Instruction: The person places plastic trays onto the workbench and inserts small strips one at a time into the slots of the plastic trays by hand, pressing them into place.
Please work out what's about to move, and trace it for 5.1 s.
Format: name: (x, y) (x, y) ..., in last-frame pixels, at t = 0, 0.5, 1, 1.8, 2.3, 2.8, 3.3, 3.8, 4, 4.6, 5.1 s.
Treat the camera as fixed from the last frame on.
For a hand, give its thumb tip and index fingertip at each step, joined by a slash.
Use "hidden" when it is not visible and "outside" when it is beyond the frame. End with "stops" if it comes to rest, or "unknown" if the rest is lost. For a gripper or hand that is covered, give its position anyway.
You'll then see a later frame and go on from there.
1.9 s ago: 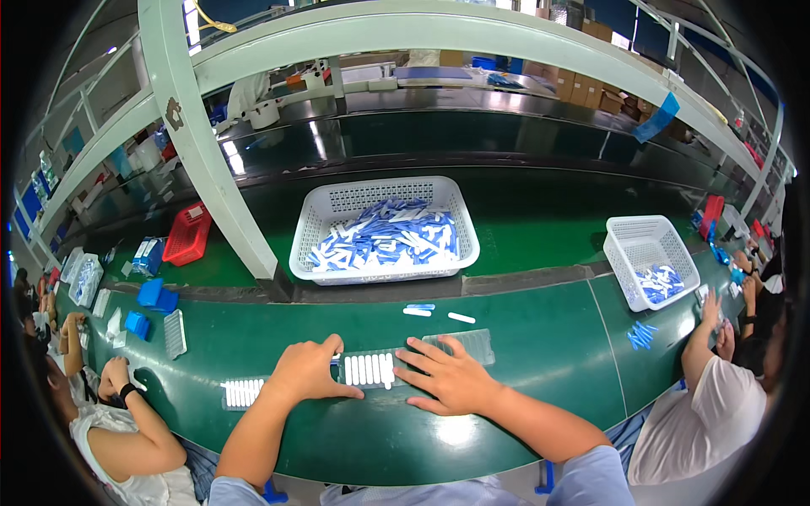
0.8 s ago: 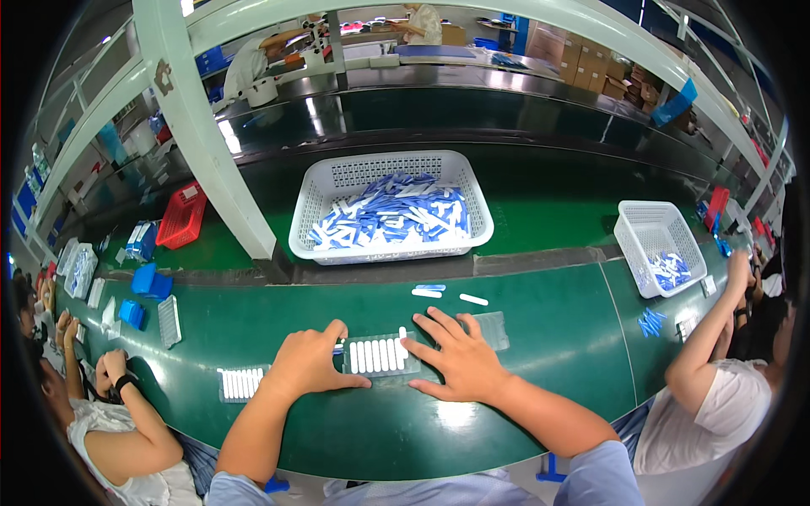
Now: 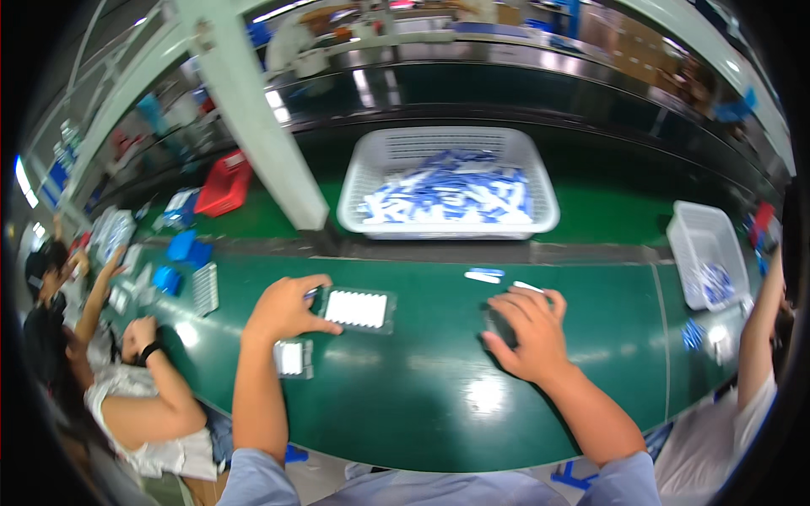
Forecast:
clear slotted plastic tray: (356, 309) (266, 319) (244, 329) (209, 344) stops
clear slotted plastic tray: (205, 288) (205, 288) (205, 288) (205, 288) (208, 287) (302, 300) (435, 346) (415, 335) (411, 338) (432, 341) (465, 339)
bunch of blue and white strips: (310, 295) (230, 316) (228, 334) (389, 330) (326, 316) (278, 303) (409, 347) (397, 344) (392, 344) (418, 333) (450, 337)
left hand: (343, 332)/(329, 290) (256, 344)/(241, 307) (247, 356)/(243, 332) (400, 329)/(424, 318) (224, 294)/(201, 302) (306, 332)/(291, 296) (419, 376)/(427, 328) (415, 366)/(387, 330) (390, 345)/(418, 319) (429, 373)/(403, 328) (466, 366)/(445, 323)
right hand: (490, 338)/(498, 306) (492, 347)/(498, 318) (498, 347)/(503, 315) (482, 352)/(485, 325) (470, 352)/(472, 328) (471, 354)/(473, 328) (481, 363)/(476, 314) (479, 366)/(476, 314) (478, 365)/(474, 313) (478, 364)/(474, 313) (502, 358)/(491, 300)

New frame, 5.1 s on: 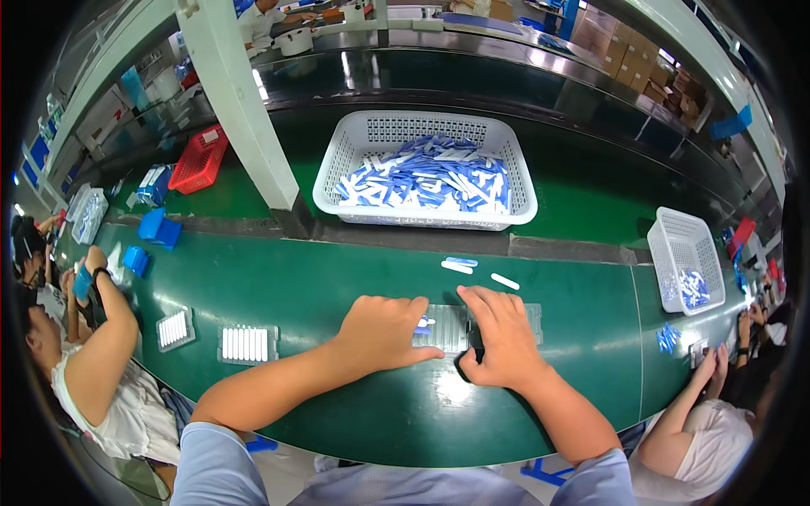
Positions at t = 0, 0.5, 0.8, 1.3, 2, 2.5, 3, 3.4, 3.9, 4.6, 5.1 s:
bunch of blue and white strips: (421, 326) (368, 346) (367, 352) (366, 348) (348, 331) (353, 334) (362, 339) (372, 344) (373, 344) (373, 361) (369, 348)
blue and white strip: hidden hidden hidden hidden (400, 339) (407, 324) (398, 323) stops
blue and white strip: hidden hidden hidden hidden hidden hidden hidden hidden hidden (380, 347) (399, 323)
left hand: (437, 357)/(417, 312) (382, 349)/(409, 334) (377, 353)/(405, 346) (378, 357)/(399, 356) (368, 339)/(379, 331) (373, 344)/(381, 337) (377, 349)/(392, 342) (380, 353)/(398, 351) (379, 348)/(401, 349) (384, 382)/(405, 373) (378, 351)/(391, 359)
right hand: (475, 350)/(465, 290) (479, 354)/(462, 299) (441, 367)/(425, 329) (396, 330)/(391, 334) (414, 323)/(415, 322) (412, 327)/(399, 286) (415, 323)/(414, 314) (428, 324)/(428, 318) (420, 348)/(416, 325) (398, 331)/(397, 327) (404, 327)/(395, 320)

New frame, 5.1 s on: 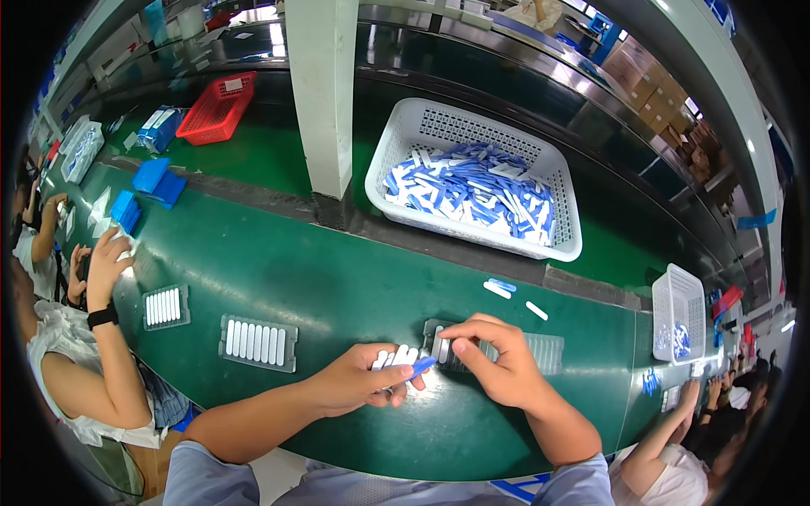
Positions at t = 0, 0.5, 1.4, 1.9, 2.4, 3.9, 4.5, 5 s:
bunch of blue and white strips: (400, 362) (393, 357) (388, 358) (395, 362) (388, 360) (414, 366) (418, 376) (418, 366)
blue and white strip: hidden hidden (466, 350) (481, 334) (455, 347) stops
blue and white strip: hidden hidden hidden hidden hidden hidden (444, 375) (478, 349)
left hand: (412, 368)/(420, 375) (404, 361)/(414, 373) (402, 359)/(414, 366) (405, 364)/(417, 368) (397, 357)/(407, 366) (423, 363)/(435, 362) (431, 367)/(443, 366) (425, 364)/(437, 363)
right hand: (450, 350)/(440, 341) (478, 338)/(476, 338) (480, 348)/(473, 342) (493, 332)/(489, 329) (461, 351)/(456, 312) (491, 327)/(490, 330) (469, 364)/(468, 353) (485, 342)/(481, 317)

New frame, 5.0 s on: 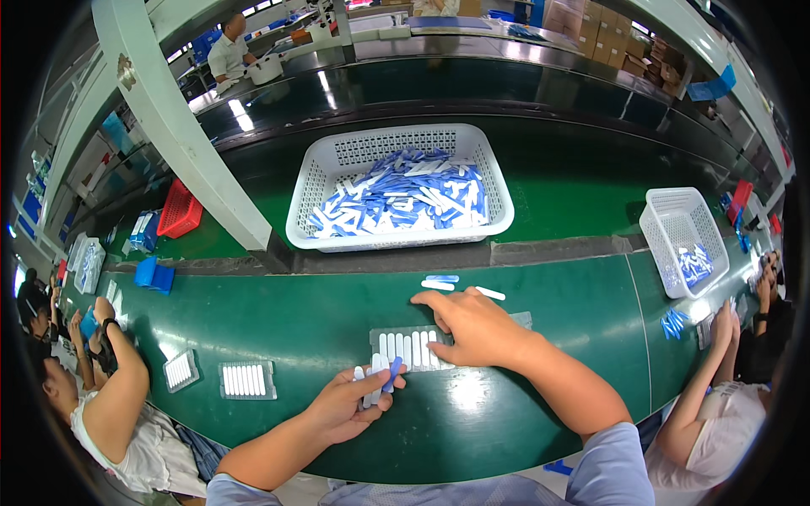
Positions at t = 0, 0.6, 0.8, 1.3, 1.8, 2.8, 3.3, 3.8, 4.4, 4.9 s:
bunch of blue and white strips: (378, 376) (377, 378) (378, 377) (383, 379) (402, 408) (402, 379) (427, 386) (423, 383) (412, 398) (409, 390)
blue and white strip: (433, 348) (368, 351) stops
blue and white strip: hidden (444, 332) (443, 340) (443, 348) (376, 351) stops
left hand: (383, 372)/(400, 369) (386, 373)/(403, 372) (387, 374)/(404, 373) (398, 383)/(413, 384) (426, 418)/(427, 423) (418, 380)/(416, 354) (432, 402)/(423, 344) (418, 400)/(437, 398) (407, 400)/(423, 402) (399, 383)/(424, 378)
right hand: (435, 339)/(424, 316) (450, 331)/(454, 331) (453, 348)/(461, 351) (450, 384)/(439, 356) (430, 411)/(417, 401) (412, 415)/(399, 380) (437, 386)/(432, 374) (436, 387)/(419, 365) (423, 400)/(403, 384) (443, 360)/(428, 343)

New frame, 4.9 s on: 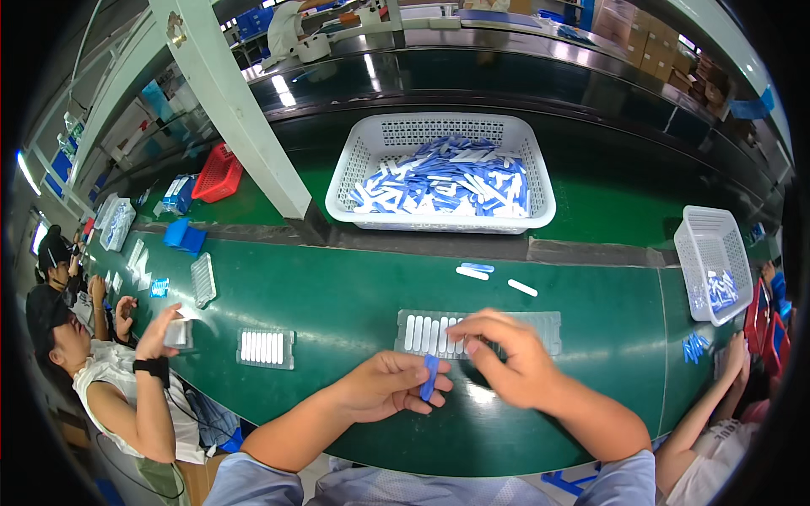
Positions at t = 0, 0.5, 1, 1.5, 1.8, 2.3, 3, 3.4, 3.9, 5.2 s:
clear slotted plastic tray: (526, 333) (504, 344) (455, 353) (453, 352) (453, 352) (453, 352) (453, 352) (446, 361) (448, 357) (453, 351)
bunch of blue and white strips: (429, 377) (435, 388) (414, 389) (414, 377) (403, 367) (420, 385) (412, 374) (409, 372) (406, 379) (421, 371)
blue and white strip: hidden hidden hidden (446, 312) (429, 349) (426, 351) (426, 351) (423, 348) (433, 332) (421, 349)
blue and white strip: hidden hidden hidden hidden hidden (446, 324) (435, 345) (432, 342) (441, 351) (432, 348)
left hand: (421, 368)/(446, 366) (426, 377)/(456, 375) (402, 377)/(435, 378) (408, 370)/(435, 371) (393, 354)/(421, 354) (414, 375)/(442, 377) (404, 361)/(430, 364) (401, 359)/(426, 362) (395, 365)/(423, 371) (415, 378)/(423, 369)
right hand: (469, 349)/(457, 330) (530, 364)/(519, 325) (471, 380)/(469, 337) (450, 329)/(450, 322) (438, 385)/(435, 362) (457, 338)/(457, 334) (447, 389)/(440, 351) (445, 400)/(439, 352) (439, 392)/(437, 347) (520, 307)/(512, 319)

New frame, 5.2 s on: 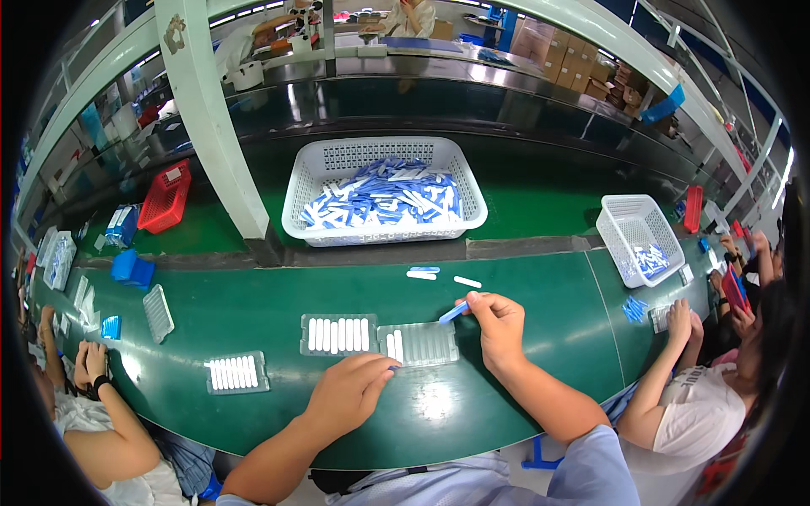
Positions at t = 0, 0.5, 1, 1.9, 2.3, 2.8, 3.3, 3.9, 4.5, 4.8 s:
bunch of blue and white strips: (394, 367) (386, 363) (379, 359) (378, 361) (394, 366) (392, 370) (404, 381) (400, 374) (415, 382) (415, 382)
blue and white strip: (454, 311) (446, 318) (422, 338) (412, 348) (410, 345) stops
blue and white strip: hidden hidden hidden hidden (397, 356) (418, 342) stops
blue and white strip: hidden hidden hidden hidden hidden hidden (407, 367) (424, 344) stops
blue and white strip: hidden hidden hidden hidden hidden hidden hidden hidden (425, 382) (452, 318)
left hand: (390, 374)/(395, 365) (388, 374)/(390, 365) (382, 364)/(386, 357) (372, 362)/(394, 352) (389, 370)/(410, 362) (390, 370)/(409, 361) (400, 379)/(422, 370) (397, 376)/(418, 367) (407, 381)/(431, 378) (408, 386)/(431, 383)
right hand: (470, 296)/(465, 307) (462, 307)/(460, 312) (431, 327)/(432, 330) (415, 350)/(403, 314) (406, 357)/(399, 341) (425, 348)/(416, 332) (413, 368)/(409, 359) (437, 363)/(426, 340) (437, 368)/(435, 367) (464, 315)/(465, 312)

